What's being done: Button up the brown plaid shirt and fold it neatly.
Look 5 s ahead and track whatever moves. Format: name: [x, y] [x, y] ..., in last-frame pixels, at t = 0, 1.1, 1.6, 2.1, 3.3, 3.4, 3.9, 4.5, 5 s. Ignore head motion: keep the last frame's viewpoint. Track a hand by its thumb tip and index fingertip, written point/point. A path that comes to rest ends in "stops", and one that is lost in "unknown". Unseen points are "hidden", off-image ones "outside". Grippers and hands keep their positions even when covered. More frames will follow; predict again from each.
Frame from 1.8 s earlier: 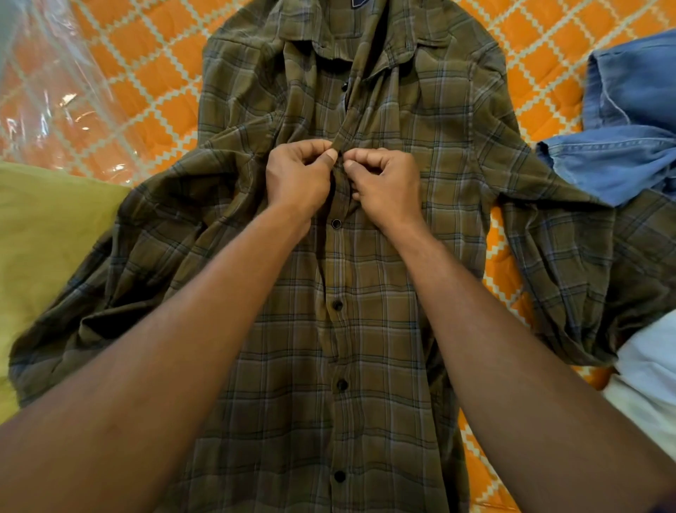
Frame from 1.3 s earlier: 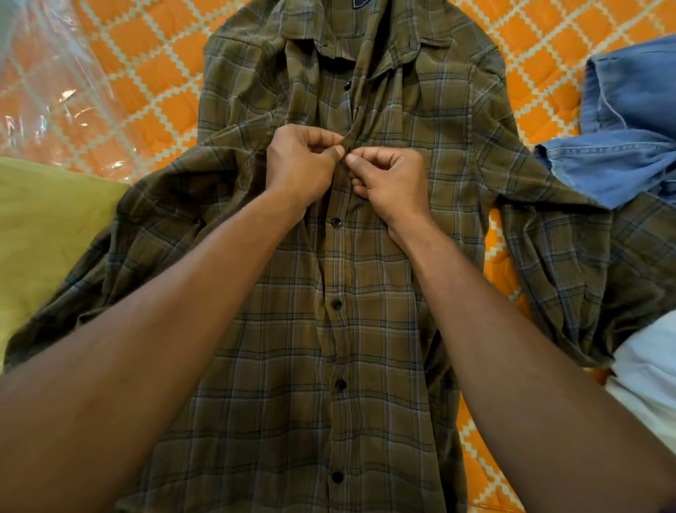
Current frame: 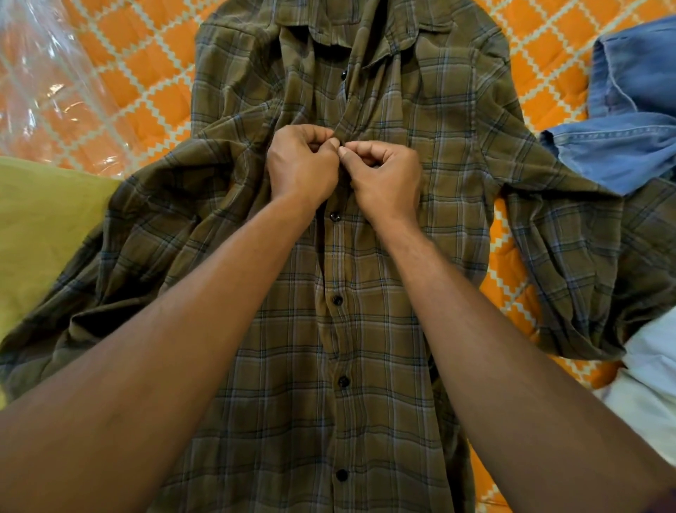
left hand: [332, 135]/[335, 133] [337, 140]/[344, 136] [334, 142]/[335, 135] [332, 142]/[336, 135] [330, 141]/[340, 136] [326, 143]/[337, 136] [329, 144]/[337, 146] [326, 150]/[331, 150] [325, 113]/[332, 107]
right hand: [344, 148]/[345, 147] [350, 152]/[349, 150] [346, 148]/[341, 150] [344, 155]/[341, 156] [342, 154]/[338, 168] [340, 153]/[338, 169] [343, 157]/[341, 160] [343, 160]/[340, 166] [368, 122]/[366, 131]

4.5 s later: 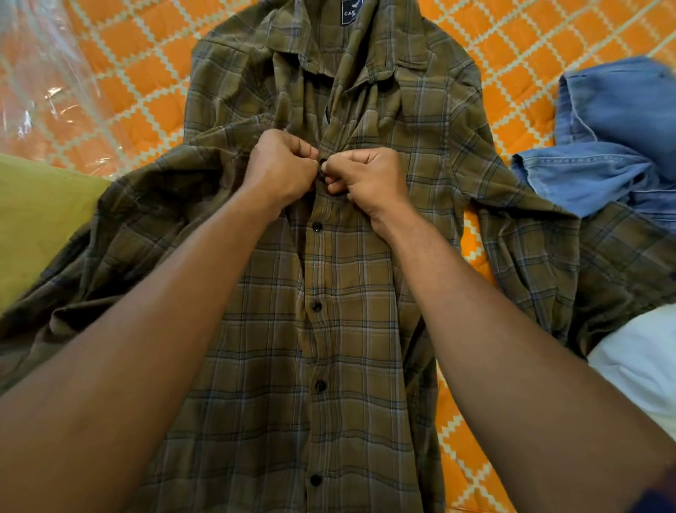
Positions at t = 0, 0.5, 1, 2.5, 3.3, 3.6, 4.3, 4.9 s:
left hand: [313, 161]/[318, 162] [312, 127]/[319, 122] [343, 119]/[330, 99] [316, 91]/[276, 58] [318, 90]/[315, 109] [323, 94]/[314, 108] [313, 89]/[312, 113] [321, 91]/[321, 100]
right hand: [328, 172]/[325, 177] [353, 138]/[350, 146] [356, 126]/[362, 91] [333, 94]/[334, 103] [327, 103]/[330, 101] [326, 103]/[327, 100] [321, 104]/[326, 101] [332, 101]/[330, 99]

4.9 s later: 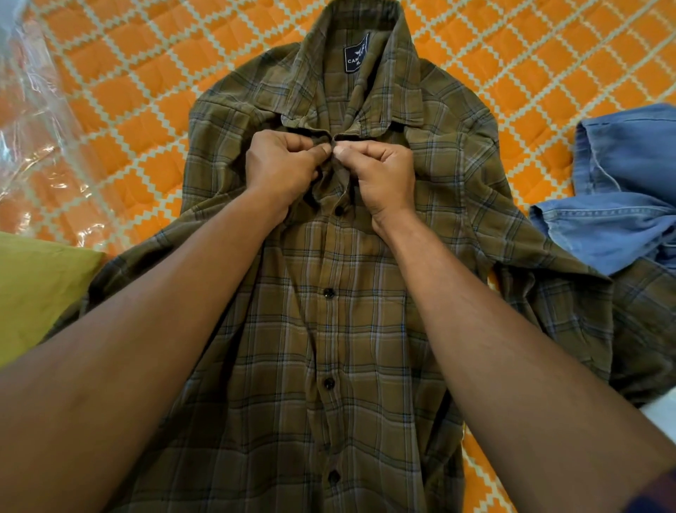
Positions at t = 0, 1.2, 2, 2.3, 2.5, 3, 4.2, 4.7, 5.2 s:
brown plaid shirt: [328, 343] [329, 343] [323, 339] [323, 336] [322, 336] [312, 361] [289, 425] [296, 414] [293, 420]
left hand: [326, 145]/[327, 155] [317, 145]/[324, 161] [287, 113]/[292, 79] [294, 135]/[305, 119] [303, 59]/[303, 59] [292, 226]/[272, 220] [236, 196]/[220, 220] [292, 260]/[288, 272] [268, 277]/[266, 289]
right hand: [338, 154]/[336, 152] [327, 161]/[329, 156] [368, 133]/[365, 142] [374, 94]/[404, 119] [360, 99]/[373, 124] [336, 191]/[350, 191] [297, 239]/[308, 223] [311, 277]/[314, 260] [288, 272]/[294, 263]

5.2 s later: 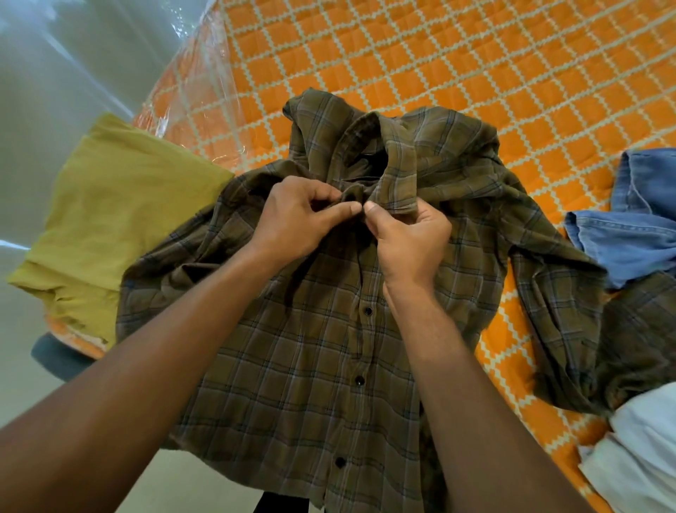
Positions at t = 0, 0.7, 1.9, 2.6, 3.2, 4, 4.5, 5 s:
brown plaid shirt: [346, 312] [348, 311] [350, 311] [352, 313] [353, 313] [350, 308] [358, 297] [379, 226]
left hand: [356, 202]/[349, 213] [357, 191]/[357, 197] [381, 204]/[382, 205] [371, 229]/[376, 231] [382, 213]/[360, 231] [311, 170]/[336, 156] [380, 132]/[354, 129] outside
right hand: [368, 205]/[372, 200] [365, 206]/[374, 197] [387, 223]/[394, 214] [373, 242]/[383, 233] [378, 236]/[407, 233] [401, 183]/[425, 143] [471, 129]/[461, 139] outside

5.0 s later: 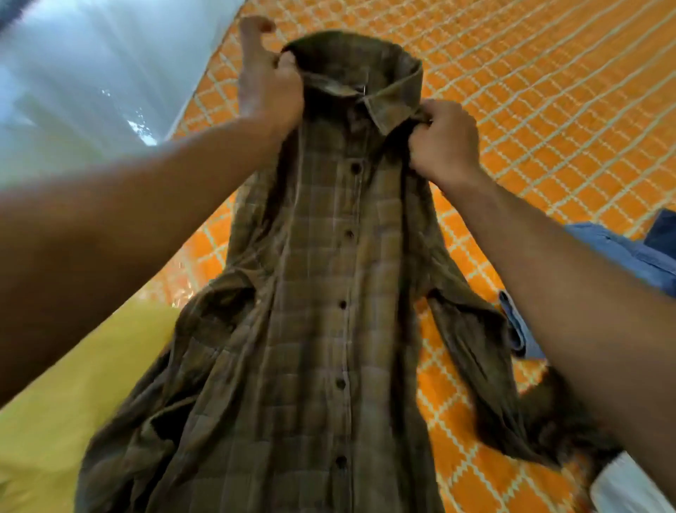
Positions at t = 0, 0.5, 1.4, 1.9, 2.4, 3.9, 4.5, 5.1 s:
brown plaid shirt: [333, 344] [303, 294] [325, 298] [322, 324] [329, 336] [337, 396] [318, 401] [340, 404]
left hand: [289, 58]/[282, 30] [337, 284]/[320, 238] [341, 445]/[329, 395] outside/[286, 494] outside/[269, 495] [142, 471]/[134, 474] [273, 478]/[265, 434] [486, 379]/[455, 306]
right hand: [417, 129]/[407, 111] [443, 289]/[440, 274] [383, 445]/[397, 418] outside/[415, 491] [550, 465]/[533, 461] [459, 421]/[491, 402] [508, 399]/[511, 395] [504, 285]/[498, 288]

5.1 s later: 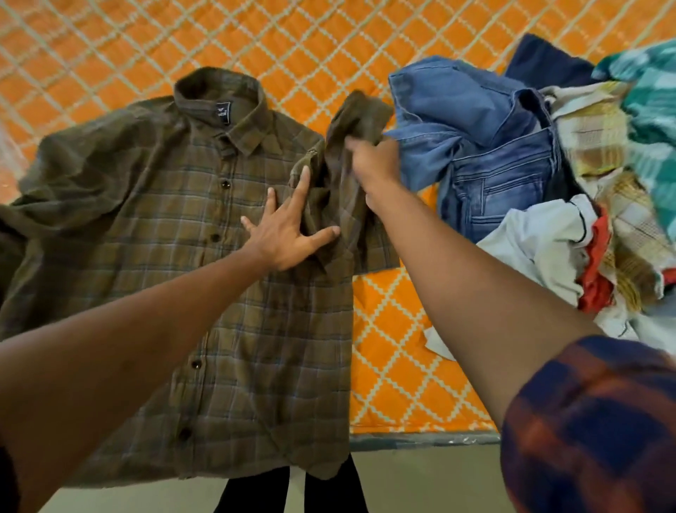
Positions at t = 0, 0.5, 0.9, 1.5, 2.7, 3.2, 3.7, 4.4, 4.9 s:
brown plaid shirt: [206, 275] [218, 267] [216, 273] [204, 286] [229, 272] [238, 277] [302, 290] [262, 291] [230, 297]
left hand: [339, 226]/[306, 166] [351, 271]/[324, 187] [242, 200]/[219, 184] [166, 251]/[154, 237] [350, 386]/[327, 357] [382, 408]/[371, 404] [437, 413]/[434, 421] [57, 261]/[21, 229] [72, 274]/[87, 278]

